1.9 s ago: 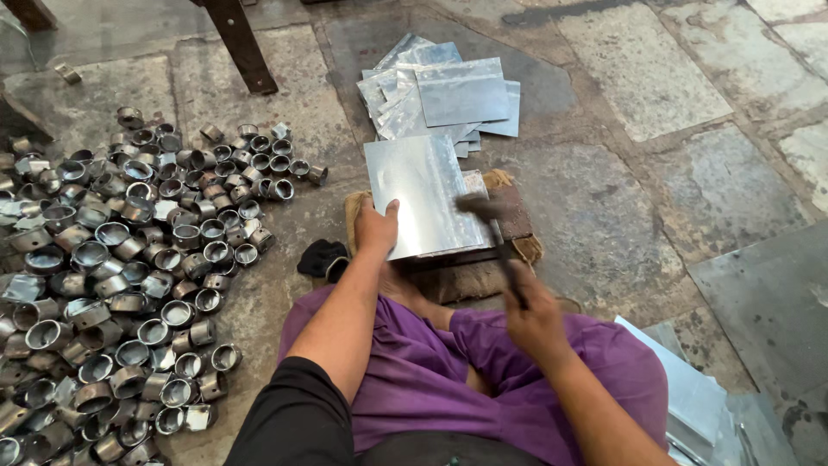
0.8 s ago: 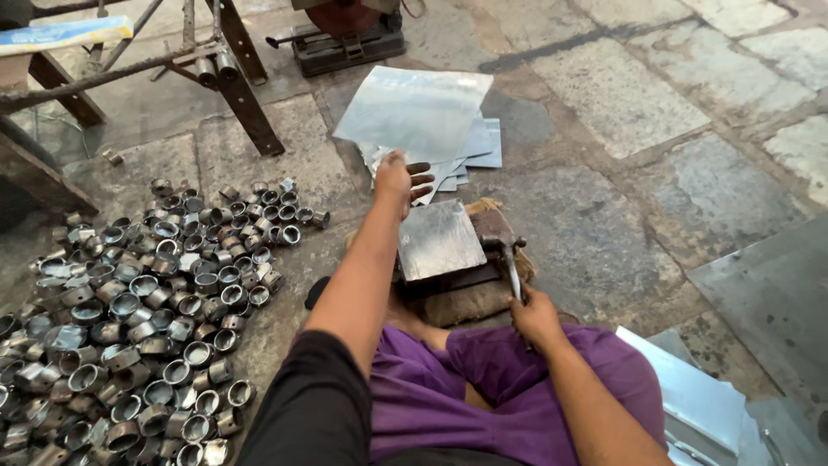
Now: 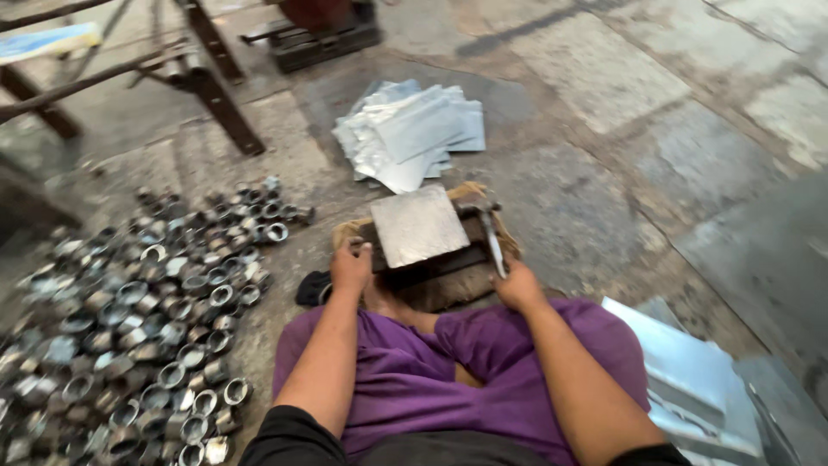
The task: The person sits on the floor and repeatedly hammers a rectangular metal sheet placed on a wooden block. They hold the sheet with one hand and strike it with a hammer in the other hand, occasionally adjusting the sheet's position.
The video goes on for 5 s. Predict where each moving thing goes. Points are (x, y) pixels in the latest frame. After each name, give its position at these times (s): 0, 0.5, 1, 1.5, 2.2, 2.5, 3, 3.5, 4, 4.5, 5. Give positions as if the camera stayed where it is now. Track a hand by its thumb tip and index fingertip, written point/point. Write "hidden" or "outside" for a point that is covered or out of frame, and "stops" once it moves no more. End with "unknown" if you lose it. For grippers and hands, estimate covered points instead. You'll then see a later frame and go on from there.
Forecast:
creased shiny metal sheet: (666, 352) (666, 352) (643, 350) (648, 342) (655, 303) (672, 277) (489, 263) (392, 205) (392, 204) (381, 191) (389, 205)
left hand: (367, 246)/(359, 243) (347, 240)/(340, 237) (335, 245)/(331, 239) (336, 248)/(331, 242) (373, 241)/(355, 229) (393, 237)/(385, 229) (464, 274)/(448, 240) (382, 232)/(381, 234) (373, 223)/(368, 229) (358, 214)/(368, 220) (371, 219)/(361, 223)
right hand: (490, 274)/(508, 250) (525, 263)/(542, 251) (688, 382)/(724, 391) (696, 370)/(706, 374) (706, 314)/(711, 287) (733, 272)/(728, 243) (558, 250)/(532, 236) (510, 209)/(529, 183) (486, 238)/(486, 239) (483, 247)/(488, 240) (485, 247)/(489, 248)

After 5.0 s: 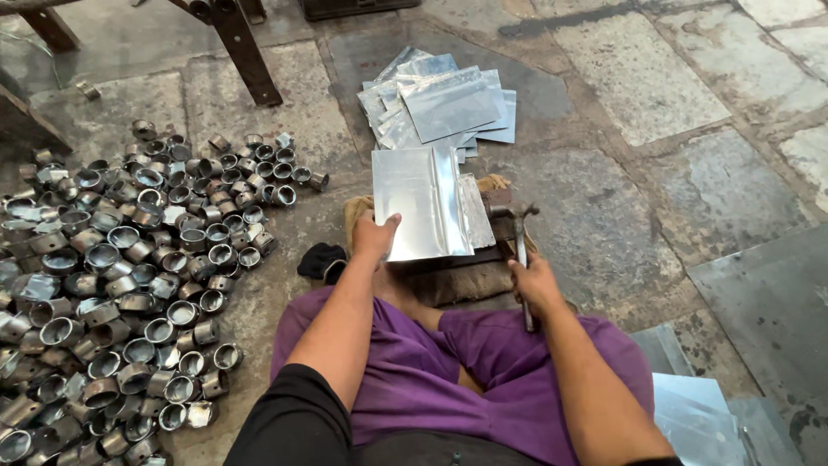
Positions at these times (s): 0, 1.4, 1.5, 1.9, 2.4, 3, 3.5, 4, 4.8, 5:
metal hammer: (521, 251) (570, 262) (464, 253) (765, 296) (693, 188) (551, 203) (494, 270) (820, 343) (771, 400) (481, 250)
creased shiny metal sheet: (422, 203) (410, 184) (409, 185) (411, 183) (411, 189) (409, 183) (412, 186) (414, 188) stops
left hand: (397, 213)/(385, 215) (389, 203)/(373, 205) (388, 202)/(372, 204) (391, 201)/(375, 202) (388, 204)/(373, 206) (387, 204)/(372, 205) (388, 204)/(374, 206) stops
right hand: (509, 260)/(512, 262) (500, 283)/(509, 281) (483, 282)/(492, 279) (763, 336)/(702, 302) (644, 261)/(625, 272) (555, 257)/(550, 271) (507, 283)/(512, 289) (521, 296)/(524, 304) (569, 289)/(568, 292) (499, 297)/(510, 306)

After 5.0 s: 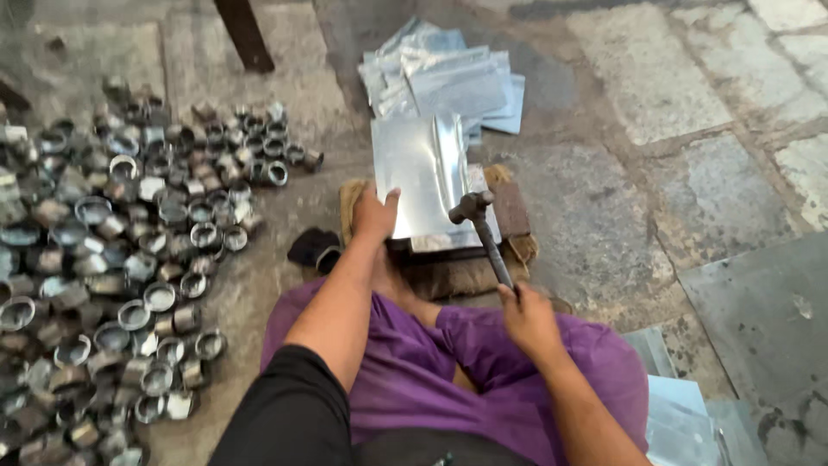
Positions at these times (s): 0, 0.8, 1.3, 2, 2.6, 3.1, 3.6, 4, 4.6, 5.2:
metal hammer: (488, 239) (516, 216) (604, 281) (771, 379) (808, 317) (557, 214) (482, 247) (818, 334) (736, 246) (547, 195)
right hand: (501, 288)/(511, 297) (522, 277)/(521, 287) (497, 299)/(505, 298) (627, 297)/(610, 297) (597, 268)/(600, 261) (560, 263)/(554, 277) (499, 284)/(505, 280) (616, 294)/(609, 286) (640, 282)/(625, 267) (552, 267)/(541, 283)

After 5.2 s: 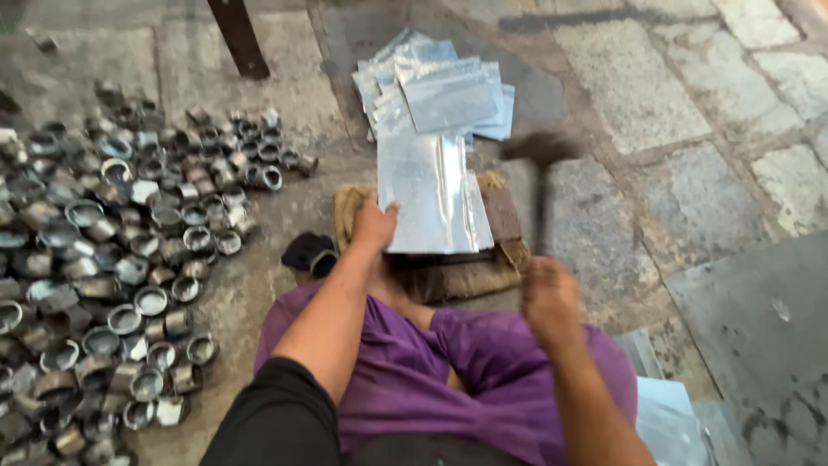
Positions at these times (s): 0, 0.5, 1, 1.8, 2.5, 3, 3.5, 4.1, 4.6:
metal hammer: (541, 205) (507, 258) (802, 339) (785, 347) (794, 338) (550, 218) (510, 258) (608, 262) (738, 268)
creased shiny metal sheet: (426, 192) (429, 196) (428, 201) (427, 209) (427, 209) (430, 213) (427, 213) stops
right hand: (546, 275)/(536, 291) (494, 290)/(498, 297) (769, 343)/(721, 336) (731, 357)/(705, 340) (766, 342)/(701, 319) (560, 274)/(554, 299) (494, 292)/(501, 300) (543, 287)/(544, 288) (678, 291)/(659, 294)

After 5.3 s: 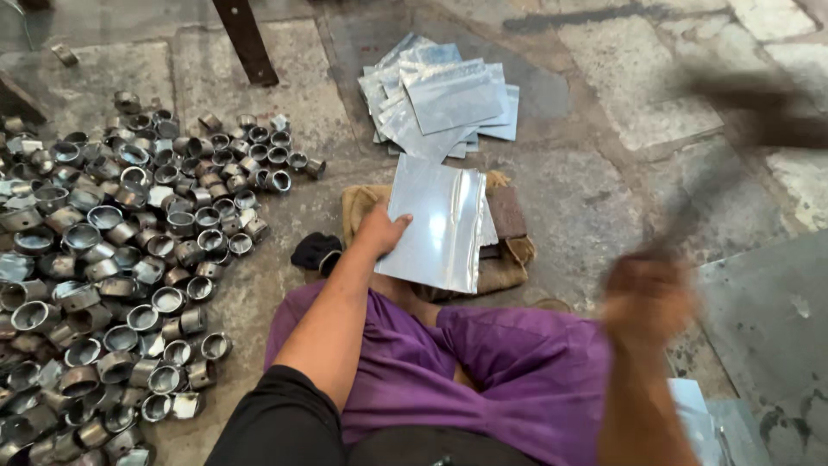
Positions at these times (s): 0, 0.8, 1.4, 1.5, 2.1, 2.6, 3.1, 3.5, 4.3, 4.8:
metal hammer: (705, 194) (760, 242) (537, 218) (678, 185) (500, 231) (740, 389) (756, 223) (498, 240) (542, 228) (804, 282)
left hand: (409, 218)/(390, 203) (410, 221)/(396, 206) (407, 222)/(394, 206) (407, 223)/(395, 206) (406, 223)/(399, 205) (409, 223)/(401, 205) (408, 222)/(399, 205) (410, 223)/(401, 206) (413, 227)/(401, 190) (407, 226)/(395, 192)
right hand: (631, 269)/(620, 273) (643, 281)/(634, 273) (544, 279)/(550, 284) (618, 274)/(628, 272) (516, 286)/(524, 286) (550, 300)/(561, 286) (630, 280)/(635, 268) (519, 291)/(525, 281) (539, 268)/(541, 258) (778, 298)/(747, 265)

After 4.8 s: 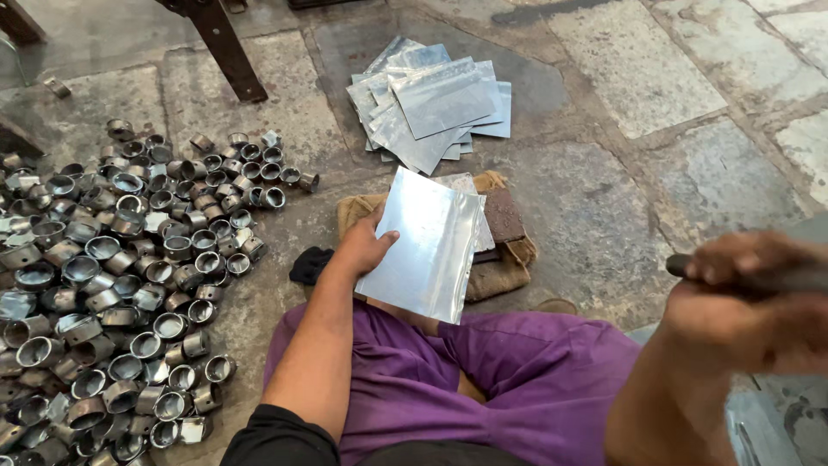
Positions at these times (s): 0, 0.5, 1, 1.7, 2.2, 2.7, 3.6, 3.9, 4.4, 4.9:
metal hammer: (796, 278) (567, 159) (492, 218) (503, 204) (503, 205) (492, 226) (612, 145) (675, 196) (680, 160) (601, 158)
right hand: (769, 297)/(736, 262) (562, 224)/(565, 213) (509, 250)/(516, 240) (510, 249)/(516, 246) (510, 246)/(513, 250) (510, 254)/(521, 240) (574, 214)/(573, 207) (601, 218)/(631, 189) (598, 211)/(621, 178) (564, 210)/(568, 193)

